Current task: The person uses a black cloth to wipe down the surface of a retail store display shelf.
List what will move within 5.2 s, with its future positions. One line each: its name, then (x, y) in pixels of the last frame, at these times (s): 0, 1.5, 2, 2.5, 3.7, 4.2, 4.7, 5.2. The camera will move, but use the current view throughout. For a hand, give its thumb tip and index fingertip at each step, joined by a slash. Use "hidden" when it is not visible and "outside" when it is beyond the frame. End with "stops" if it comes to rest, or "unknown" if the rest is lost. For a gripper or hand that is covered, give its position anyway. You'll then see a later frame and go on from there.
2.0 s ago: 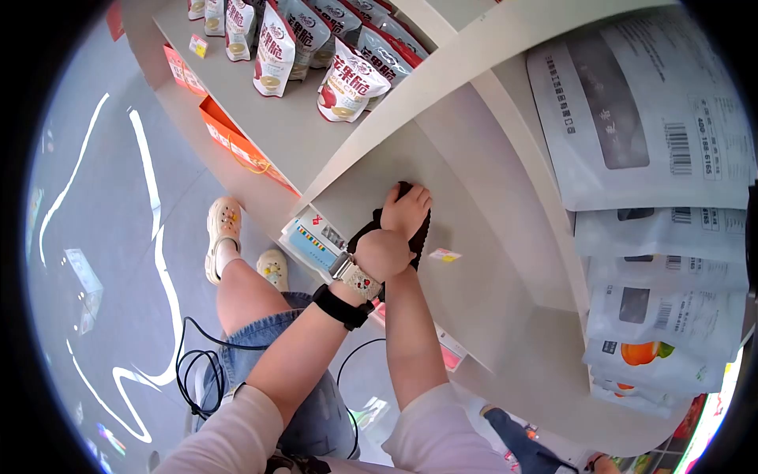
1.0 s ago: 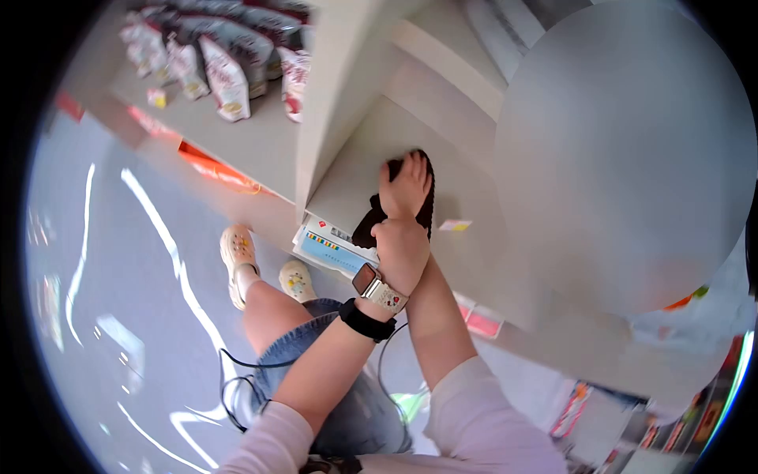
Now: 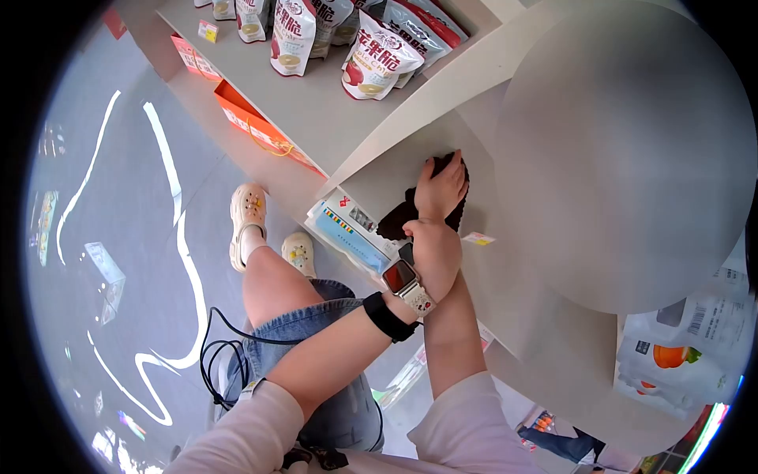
black cloth: (429, 201) (427, 200) (428, 199) (428, 200) (421, 227) (415, 218) (415, 219) (409, 218)
left hand: (439, 242)/(431, 237) (440, 237)/(431, 234) (440, 237)/(432, 232) (447, 235)/(430, 234) (433, 246)/(436, 201) (405, 259)/(409, 231) (405, 260)/(407, 238) (403, 259)/(402, 242)
right hand: (432, 161)/(462, 152) (432, 160)/(462, 150) (432, 159)/(461, 149) (434, 159)/(464, 152) (402, 202)/(422, 185) (402, 190)/(429, 173) (415, 195)/(431, 183) (400, 196)/(411, 183)

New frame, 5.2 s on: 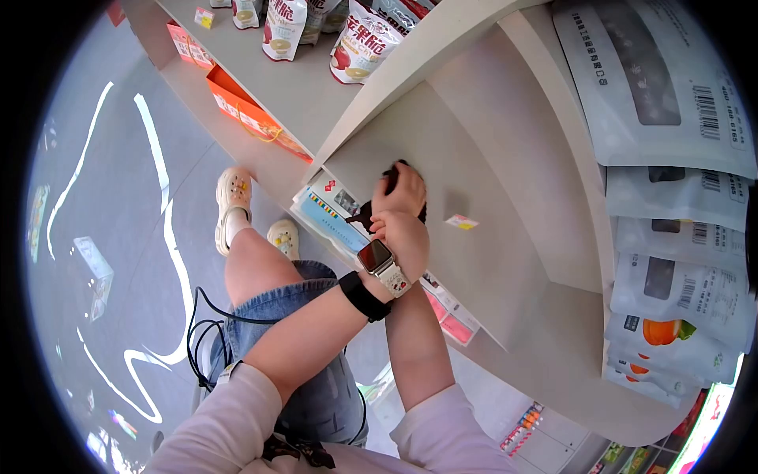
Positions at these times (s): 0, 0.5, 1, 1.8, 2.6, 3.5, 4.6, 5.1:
left hand: (386, 239)/(385, 223) (385, 241)/(383, 233) (383, 243)/(378, 242) (384, 239)/(379, 238) stops
right hand: (384, 177)/(395, 164) (373, 179)/(380, 160) (371, 176)/(380, 156) (379, 172)/(392, 155) (388, 164)/(400, 153) (385, 163)/(404, 150) (378, 165)/(389, 149) (380, 166)/(390, 151)

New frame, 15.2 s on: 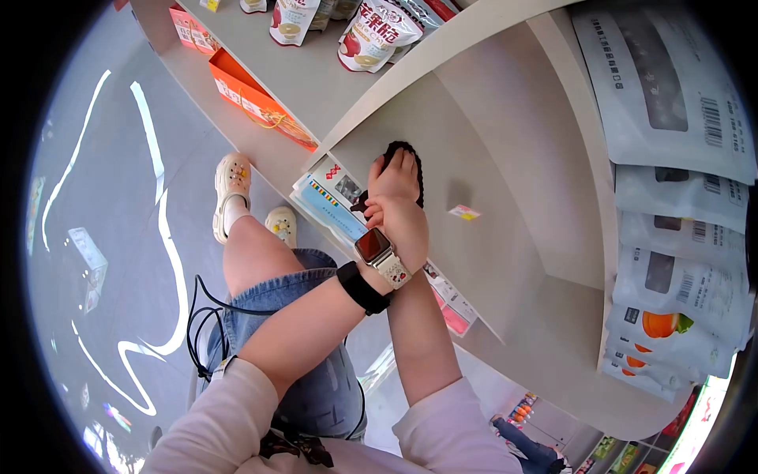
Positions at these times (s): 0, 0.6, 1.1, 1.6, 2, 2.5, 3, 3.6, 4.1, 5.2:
black cloth: (392, 182) (393, 179) (400, 210) (391, 191) (401, 184) (400, 186) (402, 184) (402, 183) (403, 185) (402, 194)
left hand: (384, 218)/(374, 221) (389, 214)/(389, 197) (371, 189)/(395, 173) (413, 207)/(414, 196) (427, 198)/(416, 204) (417, 212)/(410, 214) (403, 212)/(395, 214) (412, 209)/(408, 206) (415, 216)/(412, 217) (404, 218)/(399, 222)
right hand: (381, 164)/(394, 154) (387, 161)/(405, 151) (373, 191)/(399, 167) (385, 170)/(412, 146) (425, 159)/(447, 144) (394, 162)/(398, 131) (416, 157)/(433, 136) (424, 158)/(437, 136) (421, 159)/(438, 135) (420, 167)/(435, 156)

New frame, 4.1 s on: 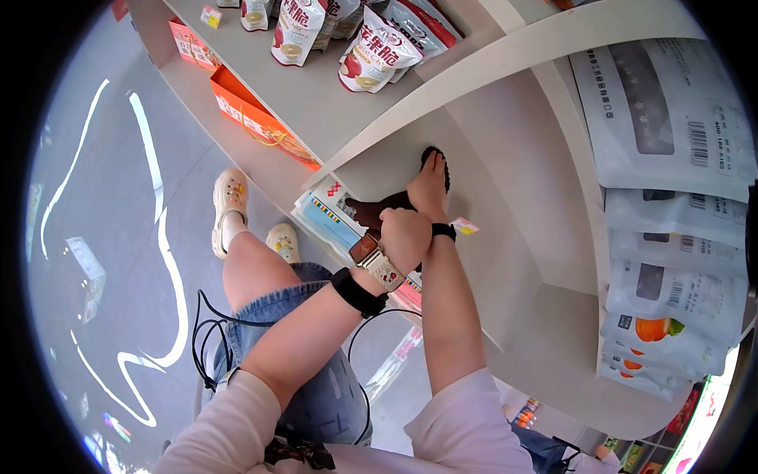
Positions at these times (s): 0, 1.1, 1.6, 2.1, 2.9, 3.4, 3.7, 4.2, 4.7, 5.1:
black cloth: (403, 203) (402, 211) (403, 194) (398, 201) (399, 192) (391, 202) (392, 204) (388, 188) (385, 194) (387, 198)
left hand: (416, 233)/(413, 233) (405, 235)/(400, 239) (417, 225)/(415, 226) (418, 230)/(413, 232) (422, 226)/(418, 223) (417, 232)/(413, 235) (421, 210)/(418, 214) (410, 218)/(409, 212) (408, 226)/(404, 230) (405, 230)/(399, 235)
right hand: (420, 177)/(436, 152) (419, 184)/(433, 173) (436, 161)/(447, 153) (422, 183)/(437, 169) (433, 157)/(447, 145) (415, 172)/(426, 164) (408, 178)/(424, 163) (406, 150)/(424, 134) (405, 171)/(418, 155) (401, 183)/(415, 162)

